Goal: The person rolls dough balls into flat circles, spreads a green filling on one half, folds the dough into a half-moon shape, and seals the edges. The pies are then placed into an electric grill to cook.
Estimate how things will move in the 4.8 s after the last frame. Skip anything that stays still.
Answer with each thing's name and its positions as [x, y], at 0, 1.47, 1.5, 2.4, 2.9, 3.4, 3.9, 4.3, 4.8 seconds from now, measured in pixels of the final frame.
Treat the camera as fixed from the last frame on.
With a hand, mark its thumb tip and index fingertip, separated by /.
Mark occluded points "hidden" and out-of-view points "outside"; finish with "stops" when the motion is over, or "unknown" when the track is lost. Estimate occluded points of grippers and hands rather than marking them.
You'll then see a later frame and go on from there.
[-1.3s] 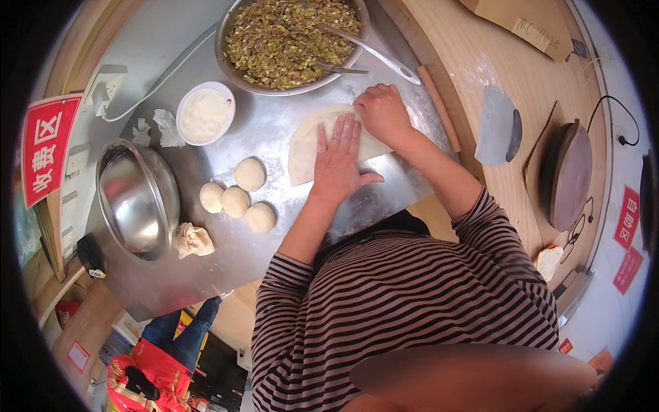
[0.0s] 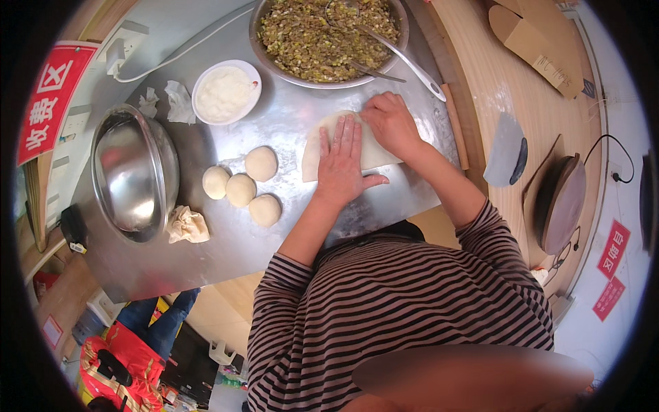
uncooked half-moon dough pie: [350, 144] [350, 145] [350, 146] [352, 145] [350, 145] [351, 148] [356, 141] [360, 141] [363, 144]
left hand: [384, 183]/[356, 124] [379, 188]/[344, 133] [379, 188]/[344, 133] [380, 170]/[349, 114] [380, 190]/[342, 135] [379, 182]/[335, 132] [368, 168]/[333, 116] [360, 174]/[338, 116] [377, 174]/[358, 111]
right hand: [367, 119]/[365, 116] [356, 119]/[351, 116] [357, 121]/[350, 117] [378, 131]/[359, 116] [339, 118]/[340, 115] [350, 126]/[335, 124] [390, 129]/[373, 120] [409, 155]/[399, 147] [420, 165]/[415, 156]

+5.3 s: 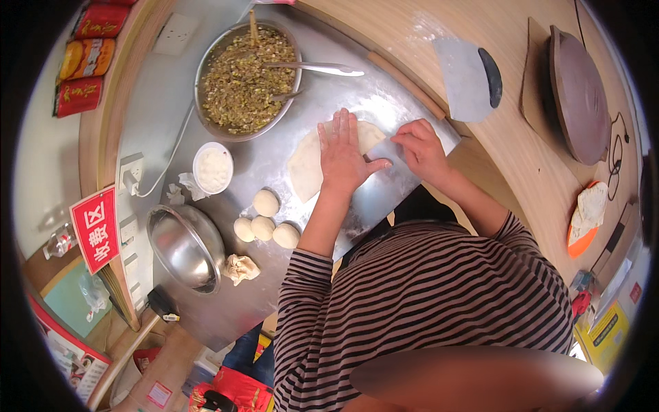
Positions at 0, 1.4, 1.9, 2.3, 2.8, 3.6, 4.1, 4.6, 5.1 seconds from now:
right hand: [406, 145]/[395, 140] [313, 151]/[303, 145] [300, 149]/[301, 150] [317, 142]/[308, 146] [339, 134]/[328, 136] [300, 161]/[301, 161] [300, 163]/[299, 165] [307, 182]/[304, 179] [308, 179]/[310, 184]

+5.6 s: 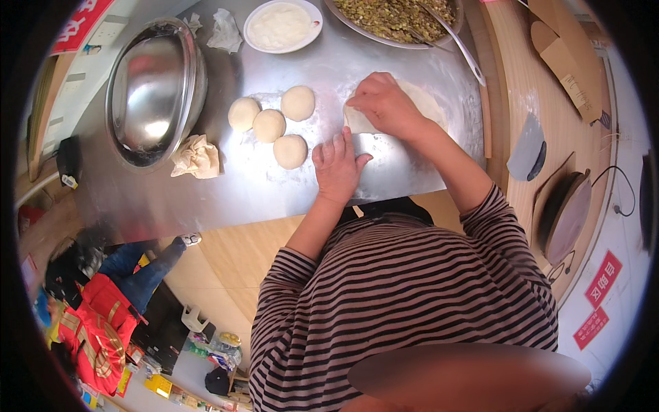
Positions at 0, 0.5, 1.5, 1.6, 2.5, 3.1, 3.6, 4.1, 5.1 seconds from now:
left hand: [368, 157]/[344, 129] [374, 156]/[340, 117] [368, 142]/[339, 103] [368, 139]/[338, 100] [366, 132]/[348, 96] [373, 134]/[355, 87] [382, 135]/[369, 81] [392, 135]/[385, 81] [379, 152]/[368, 99]
right hand: [362, 109]/[353, 108] [389, 126]/[383, 122] [391, 134]/[383, 127] [392, 133]/[385, 127] [396, 138]/[390, 132] [402, 131]/[398, 124] [407, 135]/[402, 129] [428, 133]/[444, 112] [393, 140]/[406, 101]

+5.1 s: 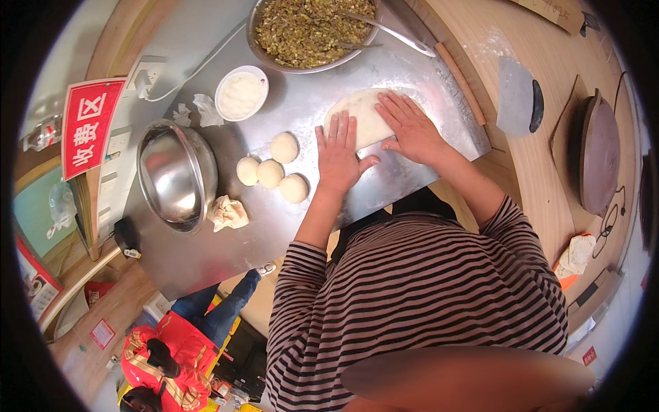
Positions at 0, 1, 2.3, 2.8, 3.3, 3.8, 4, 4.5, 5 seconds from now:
uncooked half-moon dough pie: [370, 118] [368, 118] [371, 119] [371, 119] [369, 118] [384, 119] [438, 134] [382, 126] [381, 123]
left hand: [375, 160]/[345, 116] [373, 172]/[330, 134] [383, 171]/[360, 122] [385, 162]/[368, 113] [331, 124]/[319, 120] [381, 129]/[363, 127] [419, 123]/[409, 118] [345, 136]/[340, 131] [392, 186]/[380, 132]
right hand: [382, 145]/[379, 103] [400, 139]/[399, 95] [379, 160]/[373, 118] [385, 154]/[383, 109] [412, 121]/[417, 97] [405, 123]/[396, 98] [444, 122]/[423, 106] [438, 93]/[409, 92] [391, 174]/[389, 133]

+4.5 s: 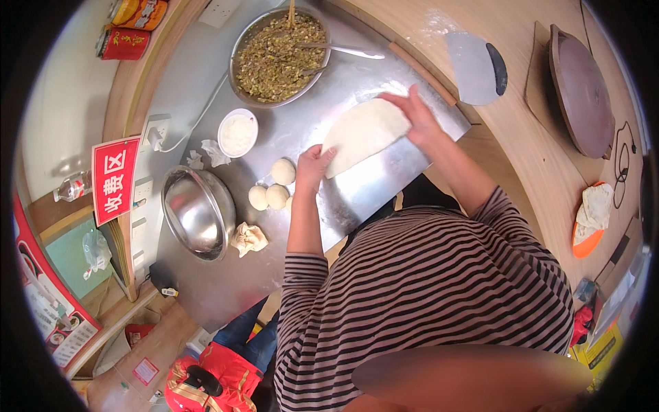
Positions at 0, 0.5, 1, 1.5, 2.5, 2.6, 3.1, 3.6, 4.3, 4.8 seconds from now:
uncooked half-moon dough pie: [364, 134] [364, 131] [366, 132] [365, 134] [351, 125] [353, 125] [353, 128] [368, 131] stops
left hand: [334, 150]/[331, 147] [389, 186]/[364, 139] [387, 201]/[362, 154] [377, 198]/[356, 153] [376, 147]/[361, 108] [380, 150]/[365, 109] [390, 157]/[382, 115] [377, 162]/[358, 123] [368, 151]/[347, 115] [361, 184]/[328, 152]
right hand: [406, 88]/[381, 95] [383, 175]/[372, 138] [385, 186]/[372, 149] [388, 185]/[376, 146] [377, 150]/[385, 115] [380, 150]/[388, 116] [379, 151]/[389, 121] [379, 156]/[379, 120] [373, 160]/[365, 123] [380, 180]/[369, 144]

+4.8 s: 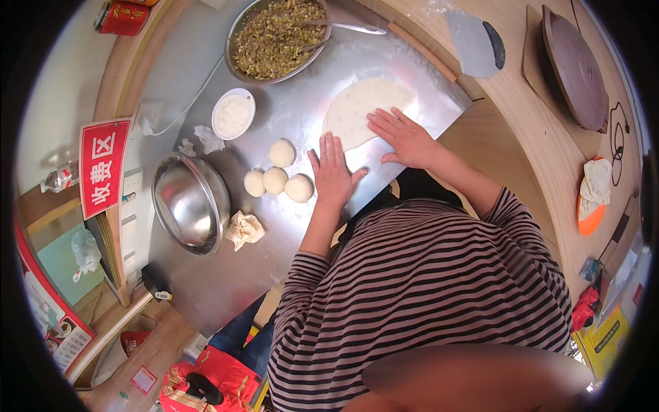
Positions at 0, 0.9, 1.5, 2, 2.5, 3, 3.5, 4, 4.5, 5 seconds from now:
browned half-moon pie: hidden hidden hidden hidden hidden hidden hidden [567, 88] [562, 94] [583, 93]
left hand: [363, 167]/[327, 134] [370, 189]/[334, 145] [395, 154]/[373, 102] [395, 174]/[397, 122] [369, 106]/[380, 79] [412, 116]/[411, 105] [505, 107]/[502, 92] [530, 56]/[529, 43] [564, 85]/[564, 77] [577, 87]/[577, 82]
right hand: [383, 161]/[370, 123] [359, 183]/[343, 146] [406, 131]/[416, 100] [405, 137]/[411, 107] [368, 136]/[362, 96] [530, 29]/[541, 21] [515, 9]/outside unknown

